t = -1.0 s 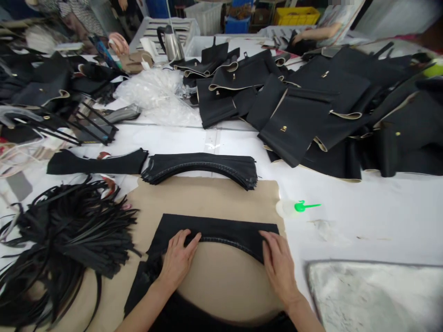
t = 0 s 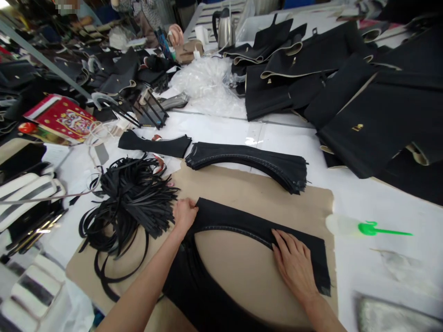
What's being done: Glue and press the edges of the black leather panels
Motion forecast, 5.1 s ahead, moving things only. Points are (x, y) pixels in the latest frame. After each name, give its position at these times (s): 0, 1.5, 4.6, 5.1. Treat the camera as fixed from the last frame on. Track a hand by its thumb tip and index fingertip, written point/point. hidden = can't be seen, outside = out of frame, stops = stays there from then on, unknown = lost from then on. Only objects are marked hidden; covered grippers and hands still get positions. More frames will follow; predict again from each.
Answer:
curved black leather panel: (249, 225) (249, 210) (237, 222) (237, 222)
stack of black leather panels: (208, 304) (208, 304) outside outside
left hand: (197, 209)/(194, 206) (202, 203)/(206, 192) unknown
right hand: (277, 248)/(275, 232) (272, 232)/(262, 221) outside outside

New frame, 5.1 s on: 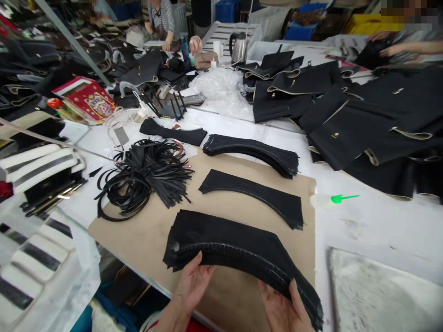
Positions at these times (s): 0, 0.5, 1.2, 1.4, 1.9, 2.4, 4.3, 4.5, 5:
stack of black leather panels: (239, 251) (247, 265) (241, 254) stops
left hand: (201, 252)/(204, 246) (185, 260)/(187, 256) (188, 270)/(197, 254) (190, 268)/(198, 254) (201, 252)/(205, 244) (229, 241)/(228, 241) (221, 179)/(217, 178) stops

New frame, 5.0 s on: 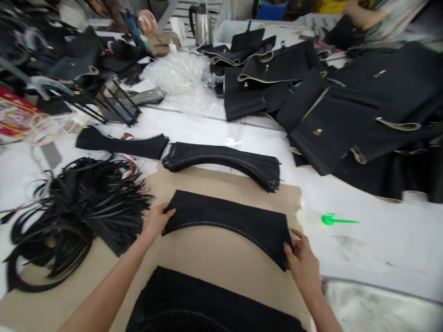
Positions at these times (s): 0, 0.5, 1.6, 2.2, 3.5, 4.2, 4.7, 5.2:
curved black leather panel: (225, 214) (233, 219) (229, 213) (223, 225) stops
curved black leather panel: hidden hidden hidden hidden hidden (200, 331) (214, 325) outside
left hand: (180, 210)/(176, 211) (171, 210)/(168, 210) (203, 227)/(203, 216) outside outside/(177, 318) (181, 308)/(190, 302) (172, 309)/(183, 325) outside/(184, 314)
right hand: (287, 243)/(293, 232) (281, 241)/(288, 233) (296, 253)/(292, 244) outside/(204, 328) unknown

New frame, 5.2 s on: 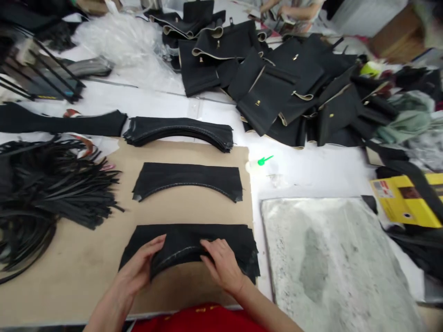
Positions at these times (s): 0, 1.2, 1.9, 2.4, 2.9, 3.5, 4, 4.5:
curved black leather panel: (185, 243) (195, 234) (214, 234) (190, 234) (191, 236) (191, 235) (203, 220) (195, 178)
right hand: (207, 259)/(202, 244) (257, 244)/(254, 240) (262, 243)/(262, 236) (249, 244)/(252, 238) (249, 245)/(249, 243) (252, 243)/(254, 247) (258, 229)/(258, 227) (244, 188)/(245, 187)

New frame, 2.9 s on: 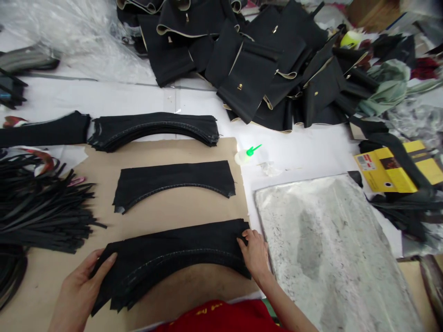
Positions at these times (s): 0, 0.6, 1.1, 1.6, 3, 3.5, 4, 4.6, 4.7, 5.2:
curved black leather panel: (180, 243) (180, 243) (190, 225) (175, 180) (175, 178) (178, 176) (178, 175) (182, 175) (178, 176) (177, 176)
left hand: (118, 256)/(112, 249) (125, 255)/(122, 249) (124, 237)/(123, 237) (115, 189)/(110, 196) (123, 190)/(117, 192) (116, 195)/(111, 189) (110, 195)/(111, 186) (153, 196)/(157, 186) (153, 198)/(157, 187) (158, 196)/(158, 186)
right hand: (243, 239)/(243, 237) (245, 238)/(249, 241) (250, 224)/(250, 220) (232, 182)/(233, 181) (224, 181)/(223, 178) (222, 182)/(224, 182) (221, 182)/(224, 181) (220, 182)/(226, 179) (223, 181)/(226, 178) (222, 185)/(219, 180)

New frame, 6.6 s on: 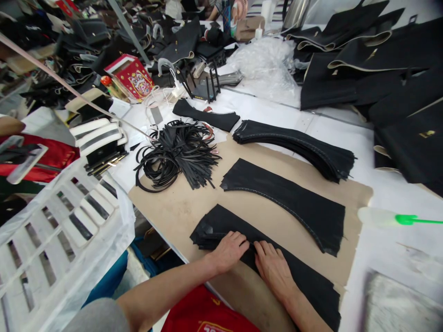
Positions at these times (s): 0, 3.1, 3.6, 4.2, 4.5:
glue bottle with green nozzle: (385, 218) (385, 218) (391, 217) (402, 212) (407, 209)
small white wiping cloth: hidden (442, 277) outside outside outside
left hand: (244, 250)/(249, 246) (310, 224)/(319, 214) (407, 234)/(415, 210) (406, 215)/outside (421, 210)/outside
right hand: (261, 253)/(255, 244) outside outside outside outside

